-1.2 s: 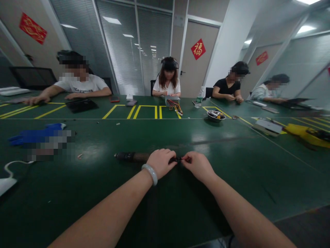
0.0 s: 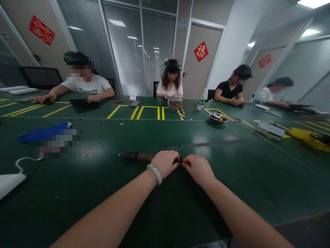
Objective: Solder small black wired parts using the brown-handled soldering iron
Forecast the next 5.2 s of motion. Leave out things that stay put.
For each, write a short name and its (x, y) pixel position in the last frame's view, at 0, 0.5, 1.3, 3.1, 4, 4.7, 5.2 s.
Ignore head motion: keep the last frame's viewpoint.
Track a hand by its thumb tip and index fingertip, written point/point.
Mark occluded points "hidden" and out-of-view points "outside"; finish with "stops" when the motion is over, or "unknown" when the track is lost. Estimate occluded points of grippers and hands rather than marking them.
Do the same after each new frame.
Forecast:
brown-handled soldering iron with black cord: (148, 158) (147, 158) (146, 158) (245, 158) stops
right hand: (185, 163)/(184, 163) (185, 163)/(184, 166) (185, 164)/(184, 165) (251, 156)/(254, 148) (170, 161)/(169, 150) (197, 145)/(200, 134) unknown

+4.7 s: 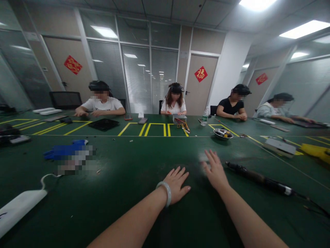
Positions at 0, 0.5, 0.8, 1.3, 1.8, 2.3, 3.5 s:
brown-handled soldering iron with black cord: (257, 178) (257, 177) (257, 177) (212, 166) (162, 168) (161, 170) (160, 175)

